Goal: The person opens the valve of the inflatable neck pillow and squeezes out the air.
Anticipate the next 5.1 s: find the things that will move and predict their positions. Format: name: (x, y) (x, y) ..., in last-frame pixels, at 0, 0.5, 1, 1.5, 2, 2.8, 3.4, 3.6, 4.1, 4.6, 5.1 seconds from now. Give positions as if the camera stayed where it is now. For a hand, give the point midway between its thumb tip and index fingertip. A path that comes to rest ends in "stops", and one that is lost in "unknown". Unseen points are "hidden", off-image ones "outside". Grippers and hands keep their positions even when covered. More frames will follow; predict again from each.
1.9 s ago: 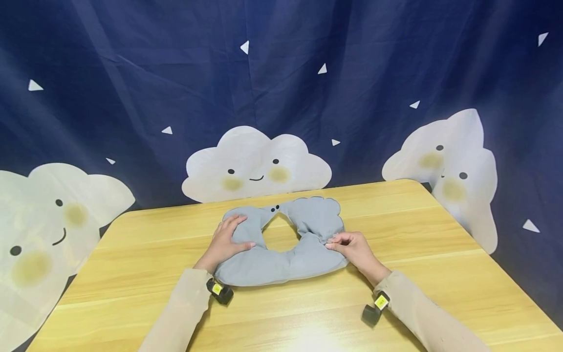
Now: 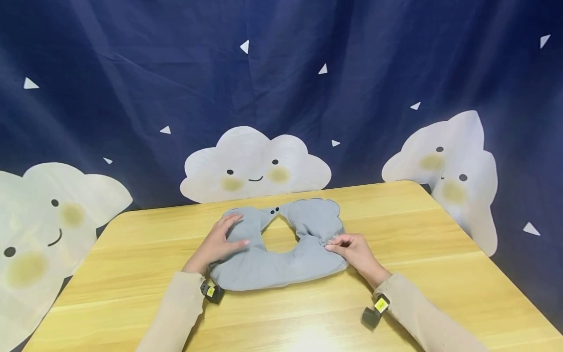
left hand: (244, 229) (251, 242) (261, 254) (271, 263) (276, 264) (281, 271) (283, 274) stops

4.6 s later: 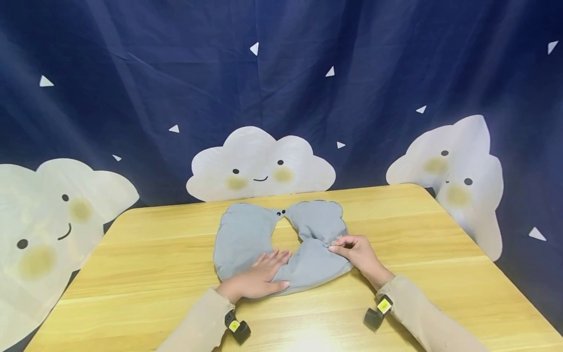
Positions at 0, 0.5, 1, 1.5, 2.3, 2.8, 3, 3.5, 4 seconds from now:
left hand: (289, 268) (290, 270) (291, 265) (312, 249) (322, 258) (323, 262) (325, 262) (327, 265) (326, 267)

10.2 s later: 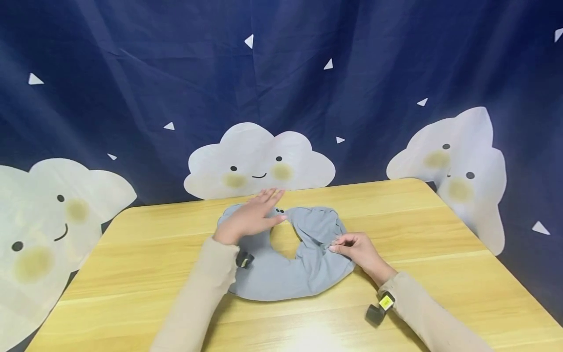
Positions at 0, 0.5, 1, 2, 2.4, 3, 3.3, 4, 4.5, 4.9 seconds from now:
left hand: (283, 204) (253, 214) (255, 220) (261, 235) (261, 237) (261, 238) (258, 237) (263, 271) (267, 272) unknown

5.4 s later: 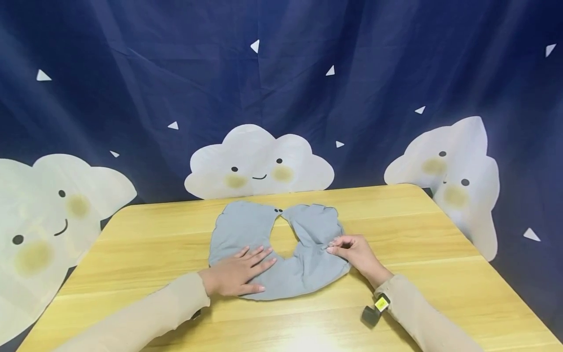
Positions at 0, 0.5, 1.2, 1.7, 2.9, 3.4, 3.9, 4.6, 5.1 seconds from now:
left hand: (268, 275) (286, 279) (297, 289) unknown

